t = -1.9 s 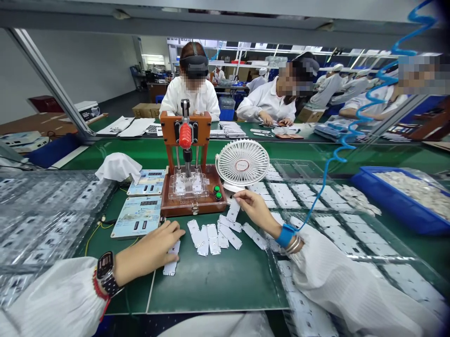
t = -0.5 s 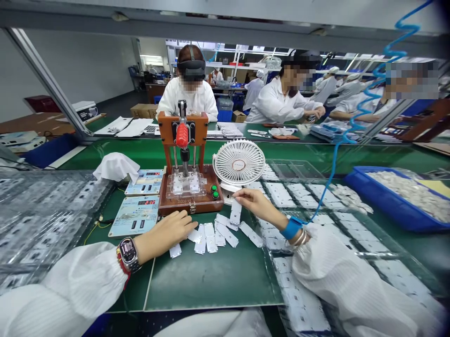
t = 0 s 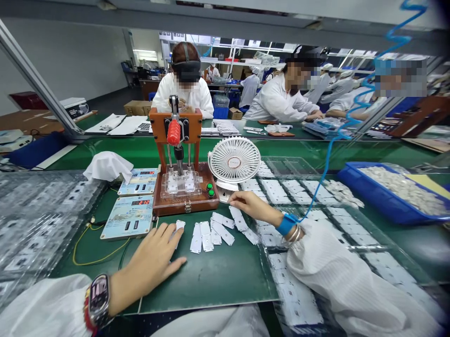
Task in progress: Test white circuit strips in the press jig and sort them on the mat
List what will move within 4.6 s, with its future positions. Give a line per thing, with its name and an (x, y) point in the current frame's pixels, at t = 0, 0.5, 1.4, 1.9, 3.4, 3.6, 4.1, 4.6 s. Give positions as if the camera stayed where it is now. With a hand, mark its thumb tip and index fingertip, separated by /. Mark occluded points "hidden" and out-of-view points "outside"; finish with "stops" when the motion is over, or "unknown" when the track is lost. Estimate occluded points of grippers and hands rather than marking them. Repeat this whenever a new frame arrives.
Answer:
red press lever handle: (174, 132) (174, 132) (175, 138) (176, 83) (173, 79) stops
white circuit strip: (238, 218) (231, 205) (229, 219) stops
white circuit strip: hidden hidden hidden (170, 237) (187, 233) (185, 233) (178, 235) (172, 237)
white circuit strip: (179, 229) (180, 232) (188, 235) (192, 235) stops
left hand: (181, 257)/(183, 231) (166, 253)/(179, 236) (193, 236)/(195, 223) (187, 221)/(191, 218) (189, 229)/(194, 224) unknown
right hand: (230, 202)/(229, 205) (231, 193)/(227, 195) (161, 149)/(157, 133) (172, 63)/(174, 62) (227, 198)/(228, 177) (289, 144)/(293, 143) (279, 150)/(281, 146) (278, 154)/(277, 153)

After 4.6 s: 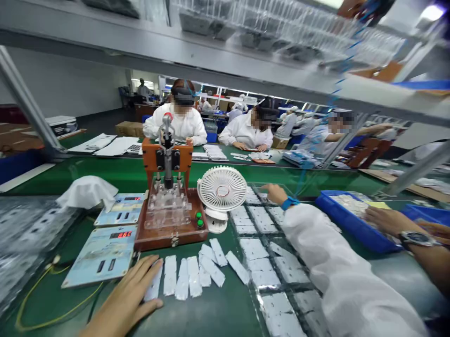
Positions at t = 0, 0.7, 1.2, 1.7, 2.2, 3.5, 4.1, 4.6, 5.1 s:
red press lever handle: (168, 117) (168, 117) (168, 117) (168, 117) (168, 117) (166, 167) stops
white circuit strip: (153, 281) (158, 214) (159, 211) (159, 213) hidden (158, 214) stops
white circuit strip: (169, 275) (169, 275) (181, 211) (178, 211) stops
left hand: (156, 302)/(161, 266) (168, 223)/(166, 208) (164, 217)/(167, 203) (163, 218)/(168, 207) (176, 219)/(180, 206) (116, 268)/(131, 217) (100, 272)/(121, 220) (93, 265)/(116, 222) (211, 302)/(212, 257)
right hand: (261, 183)/(260, 182) (160, 301)/(150, 283) (172, 224)/(172, 204) (177, 214)/(173, 205) (194, 200)/(186, 196) (185, 200)/(162, 197) (209, 240)/(203, 244) (224, 240)/(216, 243) (232, 262)/(218, 250)

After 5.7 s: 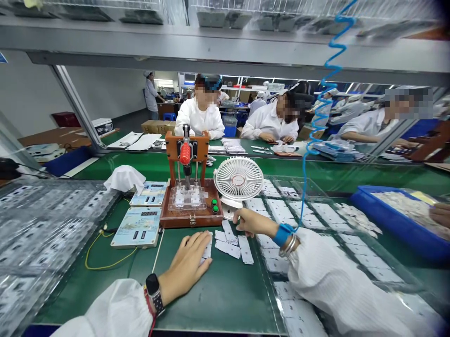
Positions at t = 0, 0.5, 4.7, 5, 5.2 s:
red press lever handle: (186, 153) (186, 153) (190, 99) (187, 111) (187, 111)
white circuit strip: (207, 247) (211, 261) hidden (70, 246) (150, 278)
left hand: (209, 258)/(214, 237) (224, 284)/(214, 247) unknown
right hand: (239, 227)/(235, 224) (230, 241)/(226, 231) (172, 82)/(178, 93) (213, 115)/(208, 116) (209, 195)/(203, 197)

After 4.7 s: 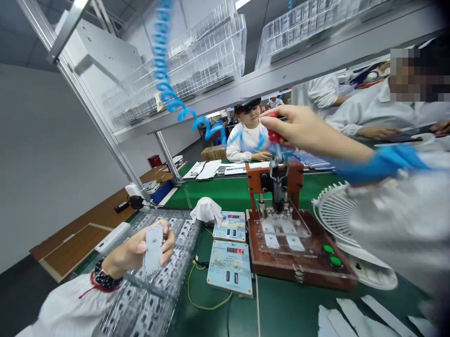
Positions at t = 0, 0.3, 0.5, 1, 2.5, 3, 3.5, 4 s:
red press lever handle: (274, 129) (272, 142) stops
white circuit strip: hidden (184, 281) outside hidden (284, 318) (284, 318) (287, 330) (296, 320)
right hand: (260, 123)/(260, 129) (316, 141)/(306, 144) (328, 245)/(317, 247) (289, 254)/(280, 236) outside outside outside (403, 335)/(385, 334)

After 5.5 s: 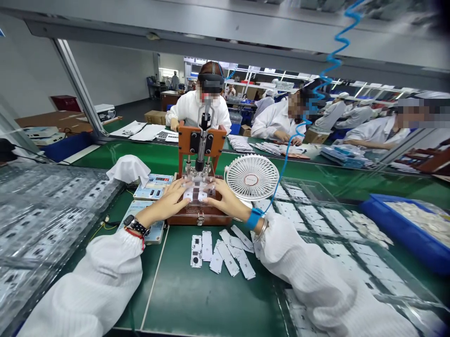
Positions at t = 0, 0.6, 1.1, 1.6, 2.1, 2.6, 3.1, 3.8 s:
red press lever handle: (207, 97) (207, 97) (207, 97) (207, 97) (207, 97) (209, 83) (200, 150) (200, 145)
left hand: (189, 198)/(193, 184) (192, 201)/(196, 188) (191, 199)/(196, 187) (189, 198)/(195, 187) (204, 199)/(206, 184) (194, 197)/(201, 189) (143, 228)/(154, 193) (146, 231)/(156, 195)
right hand: (202, 200)/(203, 190) (198, 203)/(194, 192) (201, 202)/(195, 188) (198, 199)/(197, 189) (216, 187)/(210, 184) (208, 73)/(210, 89) (203, 152)/(188, 153) (225, 237)/(219, 244)

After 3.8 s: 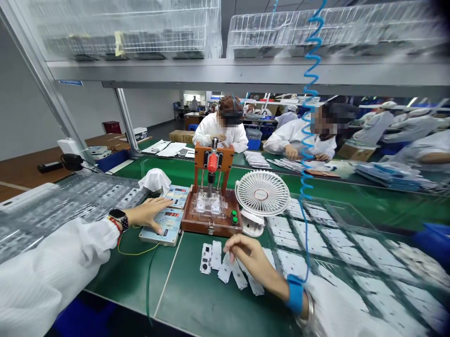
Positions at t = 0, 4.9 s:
left hand: (164, 233)/(174, 204) outside
right hand: (232, 245)/(226, 252) outside

